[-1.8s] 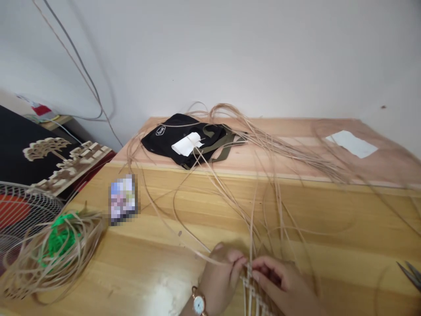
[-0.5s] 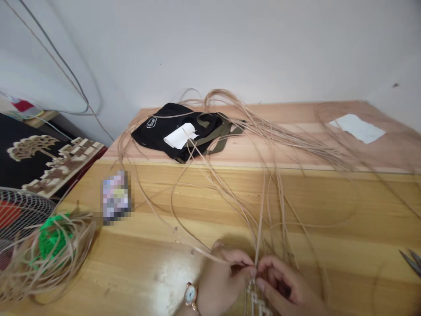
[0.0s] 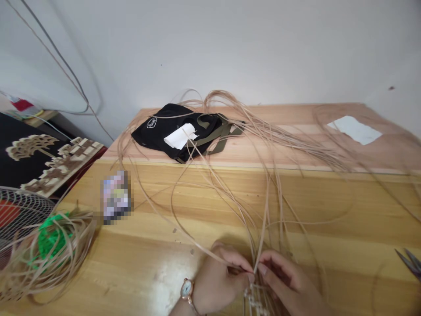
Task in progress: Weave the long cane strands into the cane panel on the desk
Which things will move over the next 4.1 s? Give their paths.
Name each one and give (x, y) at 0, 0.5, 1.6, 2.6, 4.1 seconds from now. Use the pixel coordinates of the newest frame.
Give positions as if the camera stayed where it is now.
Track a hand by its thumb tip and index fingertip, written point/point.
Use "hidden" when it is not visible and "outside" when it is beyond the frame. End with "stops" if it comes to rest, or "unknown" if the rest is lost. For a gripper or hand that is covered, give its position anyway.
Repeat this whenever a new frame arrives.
woven cane panel: (258, 301) (259, 303) (259, 304) outside outside
long cane weaving strand: (264, 228) (268, 225) (264, 218) (263, 225) (262, 223)
left hand: (254, 277)/(258, 282) (255, 279)/(258, 285) (257, 255)/(256, 259) (261, 262)/(258, 267) (260, 275)/(263, 271)
right hand: (258, 265)/(257, 275) (258, 255)/(257, 262) (249, 282)/(260, 289) (258, 286)/(255, 280) (257, 253)/(256, 260)

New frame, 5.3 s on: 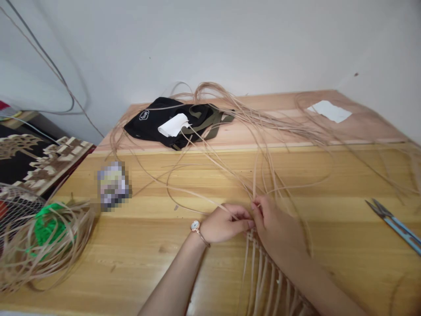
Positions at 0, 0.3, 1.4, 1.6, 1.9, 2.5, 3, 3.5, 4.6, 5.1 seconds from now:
woven cane panel: (270, 276) (270, 277) (266, 279) (265, 279) (263, 281) (265, 285) (265, 280) (264, 266) (257, 213) (264, 224)
long cane weaving strand: (255, 180) (251, 180) (254, 184) (259, 184) (264, 185) (260, 187) (264, 185) (259, 172) (252, 154) (247, 157)
left hand: (257, 224)/(253, 230) (258, 225)/(253, 228) (257, 227)/(248, 233) (256, 226)/(248, 233) (257, 217)/(249, 228) (250, 230)/(249, 234) (250, 223)/(253, 231) (255, 213)/(250, 213) (244, 188)/(246, 189) (247, 190)/(245, 193)
right hand: (255, 206)/(254, 210) (253, 208)/(252, 210) (254, 209)/(253, 213) (255, 215)/(254, 210) (257, 216)/(257, 210) (255, 218)/(255, 216) (256, 213)/(258, 213) (252, 196)/(253, 195) (244, 171)/(247, 178) (244, 171)/(247, 180)

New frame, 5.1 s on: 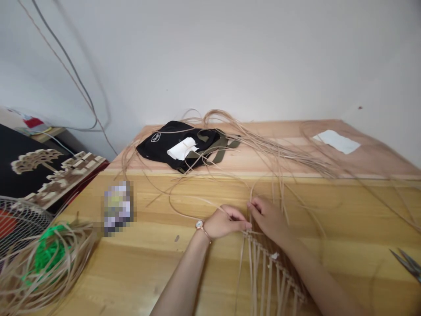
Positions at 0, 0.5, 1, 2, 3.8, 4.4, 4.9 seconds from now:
woven cane panel: (271, 270) (271, 271) (272, 272) (266, 271) (274, 280) (270, 256) (262, 231)
long cane weaving strand: (253, 189) (254, 191) (256, 191) (249, 192) (257, 209) stops
left hand: (252, 227)/(250, 229) (249, 229)/(248, 232) (252, 229)/(250, 229) (250, 226)/(245, 228) outside/(241, 260) unknown
right hand: (249, 203)/(253, 213) (250, 200)/(255, 211) (251, 199)/(252, 207) (247, 213)/(244, 210) unknown

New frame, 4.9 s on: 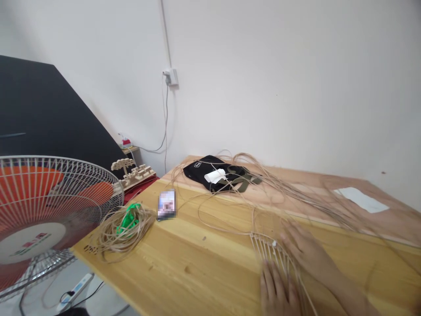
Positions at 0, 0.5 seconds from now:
left hand: (305, 304)/(287, 274) (294, 287)/(285, 261)
right hand: (282, 236)/(281, 224) (276, 258)/(269, 262)

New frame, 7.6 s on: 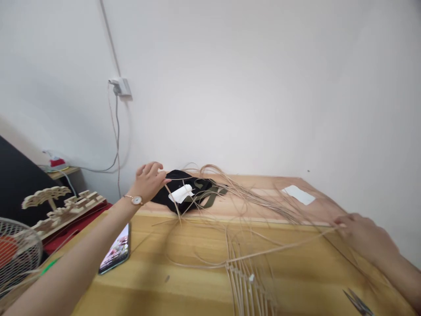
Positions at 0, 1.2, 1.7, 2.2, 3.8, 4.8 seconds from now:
woven cane panel: (250, 285) (247, 291) (245, 299) (245, 302) (239, 287) (239, 288)
long cane weaving strand: (296, 243) (322, 250) (310, 246) (278, 249) (230, 229) (230, 229)
left hand: (169, 180)/(165, 182) (213, 269)/(223, 269) (214, 276)/(219, 278) (215, 273)/(221, 276) (129, 264)/(116, 258) (128, 266)/(112, 263)
right hand: (336, 222)/(337, 228) (323, 252)/(313, 246) (317, 251)/(302, 240) (297, 262)/(288, 259) (235, 278)/(231, 273) (234, 278)/(231, 274)

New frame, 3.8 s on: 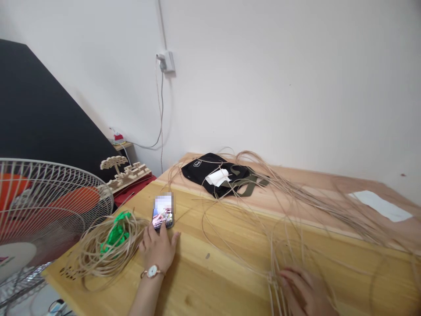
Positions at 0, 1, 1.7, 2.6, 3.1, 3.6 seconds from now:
left hand: (174, 232)/(163, 223) (172, 233)/(160, 226) (169, 218)/(160, 206) (159, 231)/(156, 225) (164, 231)/(163, 224) (267, 267)/(269, 267)
right hand: (285, 283)/(278, 275) (285, 283)/(278, 276) (286, 282)/(281, 275) (284, 284)/(279, 276) (286, 282)/(281, 276) (292, 278)/(286, 276)

